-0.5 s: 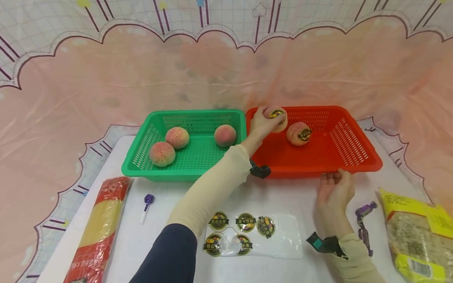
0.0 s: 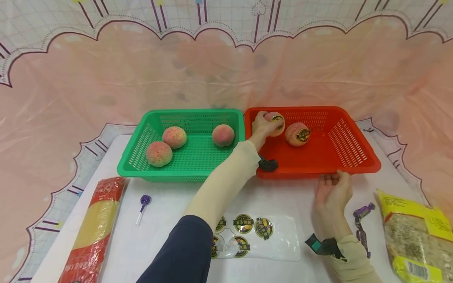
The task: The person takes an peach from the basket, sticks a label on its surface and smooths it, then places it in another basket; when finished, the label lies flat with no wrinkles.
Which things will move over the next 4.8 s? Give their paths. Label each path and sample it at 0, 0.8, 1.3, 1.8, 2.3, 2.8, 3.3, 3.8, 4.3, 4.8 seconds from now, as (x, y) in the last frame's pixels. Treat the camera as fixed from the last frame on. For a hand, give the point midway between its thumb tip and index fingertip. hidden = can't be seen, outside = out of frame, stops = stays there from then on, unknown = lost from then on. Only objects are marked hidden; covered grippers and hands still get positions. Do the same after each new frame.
left hand: (271, 117) (271, 126) (272, 127) (271, 118) (245, 149) (189, 181) (168, 175) stops
right hand: (334, 165) (334, 164) (335, 164) (333, 164) (334, 163) (331, 166) (319, 174) (245, 143) (216, 126) (218, 125)

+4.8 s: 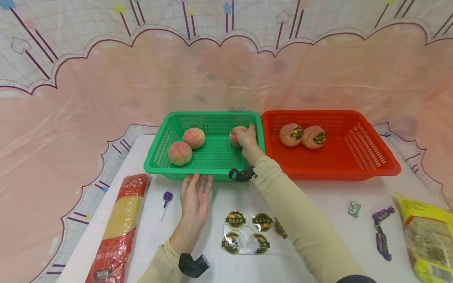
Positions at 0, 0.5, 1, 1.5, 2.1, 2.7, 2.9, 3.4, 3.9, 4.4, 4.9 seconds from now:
pink and yellow peach: (239, 137) (235, 139) (234, 138) (234, 135) (244, 141) (271, 158) (278, 169) (274, 191) (268, 189) stops
left hand: (191, 174) (191, 174) (191, 173) (192, 173) (191, 172) (191, 172) (192, 172) (192, 172) (192, 172) (222, 178) (241, 191)
right hand: (237, 127) (233, 131) (232, 131) (233, 127) (242, 132) (271, 149) (275, 160) (268, 186) (258, 182) (257, 182) (264, 186)

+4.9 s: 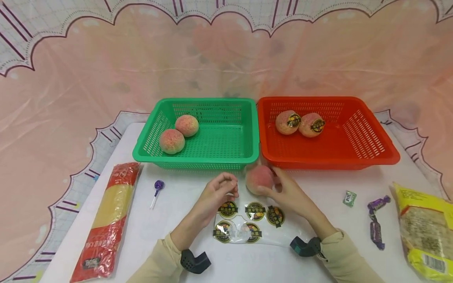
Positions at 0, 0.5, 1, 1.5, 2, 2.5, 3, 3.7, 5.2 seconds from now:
round black and gold label: (275, 215) (275, 215) (279, 212) (272, 203) (265, 200) (261, 189) (261, 187) (260, 188) (260, 191)
left hand: (233, 182) (234, 185) (246, 184) (260, 189) (255, 189) (249, 183) (248, 181) stops
right hand: (257, 176) (269, 207) (275, 207) (268, 197) (260, 197) (264, 193) (264, 190) (266, 190) (261, 180)

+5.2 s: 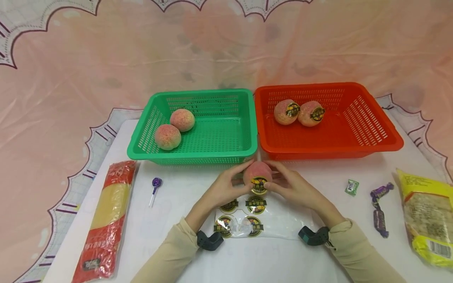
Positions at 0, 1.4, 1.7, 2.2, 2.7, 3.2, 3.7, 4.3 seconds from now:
pink and yellow peach: (258, 177) (258, 177) (257, 178) (256, 180) (255, 181) (255, 181) (253, 182) (268, 144)
round black and gold label: (259, 186) (259, 185) (258, 187) (257, 189) (256, 190) (254, 189) (250, 189) (261, 151)
left hand: (248, 174) (254, 177) (253, 178) (250, 182) (250, 183) (253, 179) (249, 178) (264, 138)
right hand: (259, 174) (256, 172) (255, 173) (255, 181) (257, 182) (274, 171) (356, 149) (363, 148)

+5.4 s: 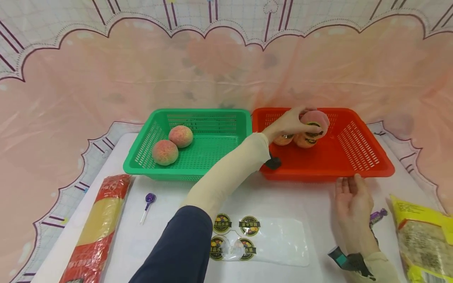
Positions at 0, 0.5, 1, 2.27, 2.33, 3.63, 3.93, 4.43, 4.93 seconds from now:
pink and yellow peach: (314, 124) (325, 143) (328, 152) (324, 158) stops
round black and gold label: (314, 129) (323, 149) (323, 157) (319, 160) stops
left hand: (314, 119) (325, 138) (325, 149) (310, 143) (306, 142) (180, 174) stops

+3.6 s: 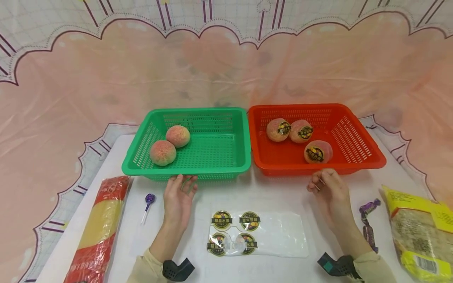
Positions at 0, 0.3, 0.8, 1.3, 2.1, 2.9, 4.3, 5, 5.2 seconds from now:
speckled pink peach: (178, 136) (178, 136) (178, 136) (178, 136) (177, 137) (179, 136) (223, 141) (253, 181) (253, 194)
right hand: (316, 175) (281, 158) (234, 136) (202, 124) (177, 128) (174, 130) (220, 136) (253, 175) (251, 186)

